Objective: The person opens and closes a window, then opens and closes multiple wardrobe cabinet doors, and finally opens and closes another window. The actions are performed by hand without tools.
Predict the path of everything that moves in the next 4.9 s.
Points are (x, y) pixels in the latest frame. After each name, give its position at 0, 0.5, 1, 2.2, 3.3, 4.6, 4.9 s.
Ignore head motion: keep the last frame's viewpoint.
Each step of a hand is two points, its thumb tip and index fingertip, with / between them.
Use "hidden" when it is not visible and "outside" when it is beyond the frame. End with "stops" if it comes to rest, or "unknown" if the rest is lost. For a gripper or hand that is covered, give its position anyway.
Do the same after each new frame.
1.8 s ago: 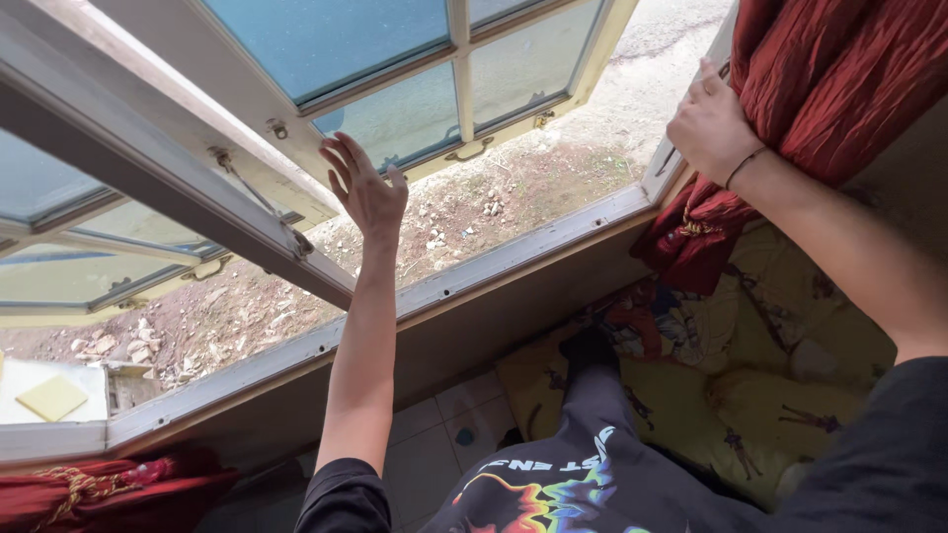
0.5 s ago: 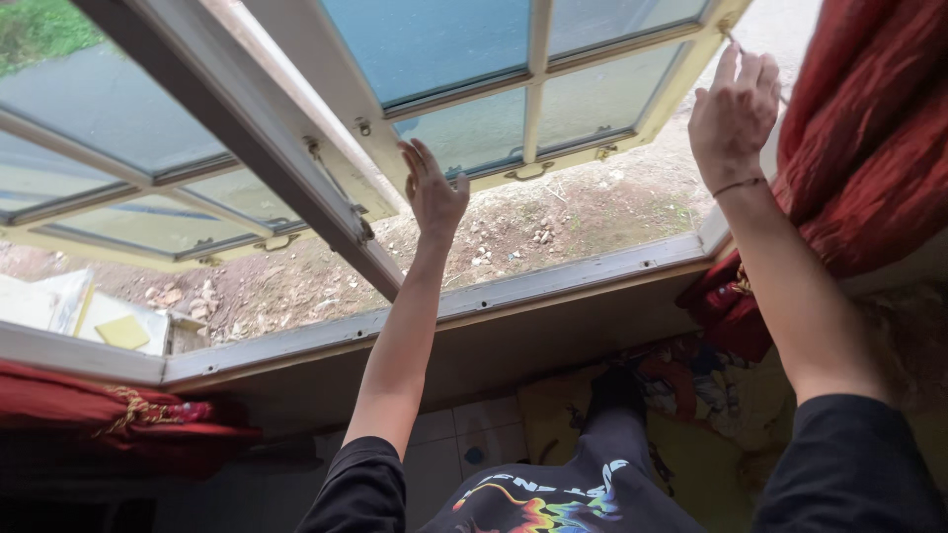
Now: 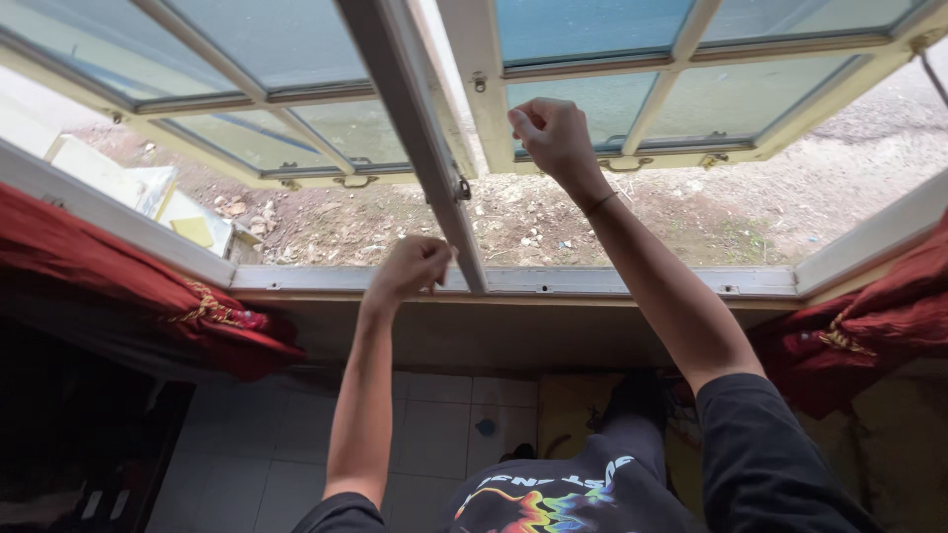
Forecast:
window sash with clear panes: (259, 96) (252, 104) (256, 105) (252, 189) (245, 194) (267, 187) (257, 189)
metal window stay hook: (455, 160) (460, 161) (489, 129) (521, 222) stops
left hand: (452, 249)/(449, 271) (362, 130)/(358, 79) (360, 135)/(359, 79) (344, 218)/(343, 160) (349, 235)/(336, 182) (395, 294)/(393, 292) (450, 274)/(444, 284)
right hand: (514, 114)/(514, 124) (441, 130)/(438, 138) (496, 109)/(490, 115) (431, 279)/(436, 283) (415, 278)/(421, 283) (414, 289)/(416, 298) (452, 305)/(456, 300)

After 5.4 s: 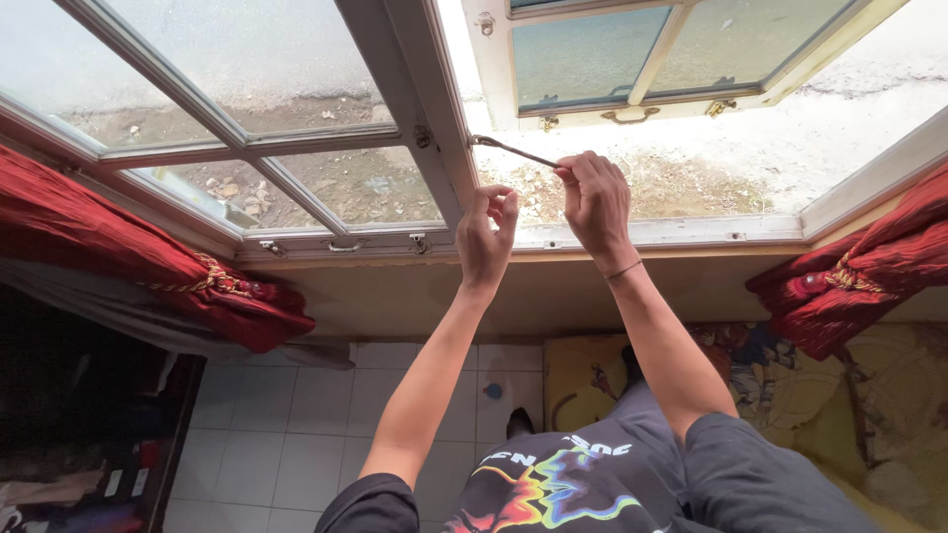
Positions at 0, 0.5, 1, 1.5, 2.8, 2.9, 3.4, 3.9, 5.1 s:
window sash with blue panes: (659, 37) (659, 37) outside outside (643, 63) (640, 68) (619, 86) (627, 89) (630, 105)
metal window stay hook: (521, 152) (506, 169) (507, 171) (507, 171) (507, 171) (507, 171) (507, 171) (518, 173) (529, 190)
metal window stay hook: hidden outside outside outside (893, 168) stops
left hand: (516, 196)/(509, 196) (587, 180)/(585, 183) (672, 41)/outside (657, 63)/outside (653, 124)/(682, 57) (661, 128)/(684, 61) (596, 155)/(571, 125) (517, 168)/(495, 156) (491, 156)/(510, 153)
right hand: (559, 166)/(560, 170) (551, 208)/(548, 201) (932, 15)/outside outside (738, 187)/(762, 175) (728, 188)/(757, 172) (727, 186)/(746, 189) (729, 184)/(727, 199) (729, 220)/(724, 223)

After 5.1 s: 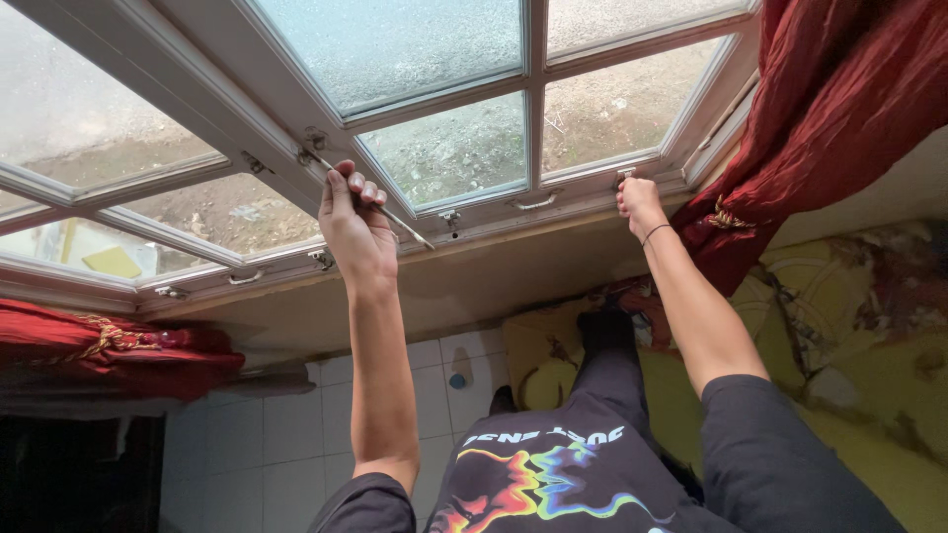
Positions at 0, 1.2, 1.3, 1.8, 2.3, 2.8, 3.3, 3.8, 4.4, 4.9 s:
window sash with blue panes: (511, 81) (516, 86) (515, 87) (517, 100) (514, 100) (511, 99) (503, 106) (509, 109) (510, 103) (517, 92)
metal window stay hook: (370, 201) (358, 199) (354, 201) (351, 199) (350, 190) stops
left hand: (329, 173)/(349, 166) (359, 217)/(375, 201) (361, 214)/(376, 205) (360, 243)/(371, 231) (467, 222)/(478, 235) (522, 205)/(532, 218) (523, 211)/(534, 216) (525, 216)/(534, 225) (525, 215)/(533, 226) (474, 245)/(482, 251)
right hand: (624, 181)/(620, 185) (630, 183)/(624, 190) (631, 183)/(625, 189) (630, 189)/(624, 196) (630, 189)/(624, 198) (629, 189)/(622, 198) (629, 193)/(623, 201) (632, 190)/(626, 203) (628, 190)/(635, 198) (626, 191)/(636, 205)

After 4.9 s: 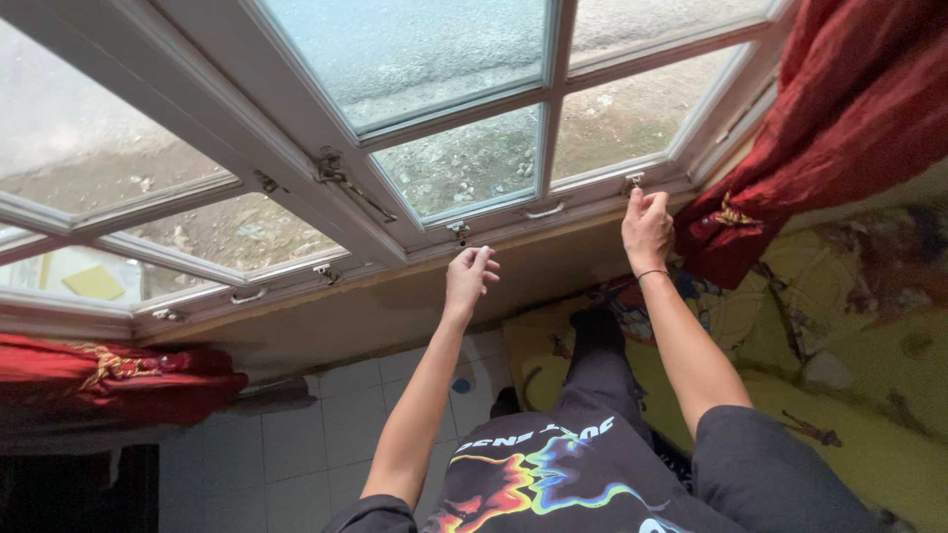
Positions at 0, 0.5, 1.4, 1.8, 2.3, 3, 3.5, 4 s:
red curtain: (844, 111) (844, 111) (663, 17) (646, 34) (659, 63) (582, 271) stops
gold curtain tieback with tassel: (730, 216) (730, 216) (828, 100) (839, 87) (902, 124) (921, 348) hidden hidden
left hand: (485, 250)/(493, 255) (593, 251)/(594, 244) (800, 104)/(817, 78) (820, 114)/(852, 88) (711, 126)/(633, 83) (576, 259)/(521, 227) (274, 406)/(277, 401) (64, 458)/(70, 444)
right hand: (636, 190)/(645, 203) (871, 208)/(924, 195) (854, 79)/(868, 75) (892, 53)/(896, 41) (855, 144)/(822, 121) (690, 286)/(755, 239) (323, 394)/(293, 388) (39, 466)/outside

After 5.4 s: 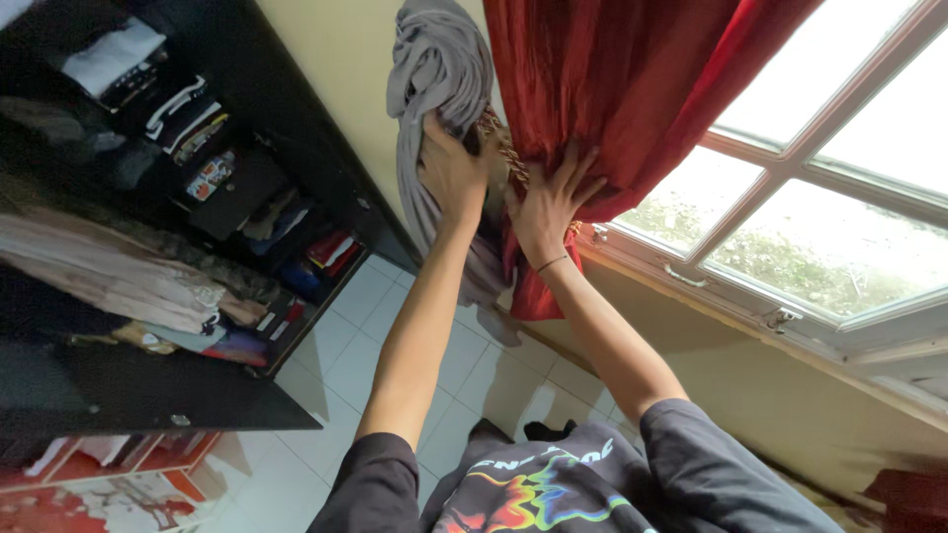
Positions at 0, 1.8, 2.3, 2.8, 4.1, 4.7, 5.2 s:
red curtain: (907, 503) hidden outside hidden hidden hidden hidden
red curtain: (607, 96) hidden hidden (714, 82) (608, 256) (608, 256) hidden

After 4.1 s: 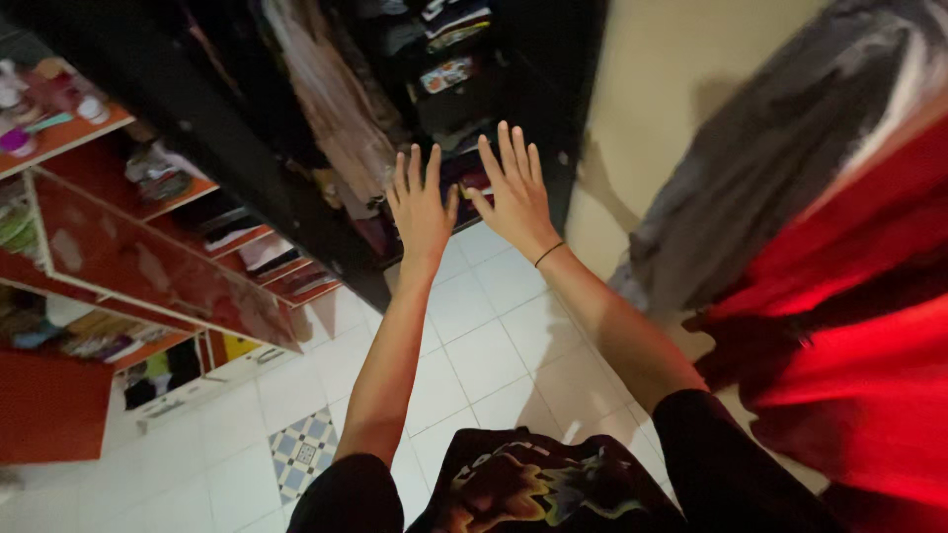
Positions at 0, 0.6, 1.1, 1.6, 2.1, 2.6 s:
left hand: (453, 184)/(434, 147) (409, 168)/(399, 159) (409, 166)/(437, 147) (399, 120)/(423, 123) (395, 132)/(429, 112) (403, 136)/(424, 103)
right hand: (472, 190)/(485, 134) (499, 115)/(508, 100) (539, 79)/(494, 94) (507, 67)/(477, 94) (514, 75)/(481, 95) (508, 77)/(474, 86)

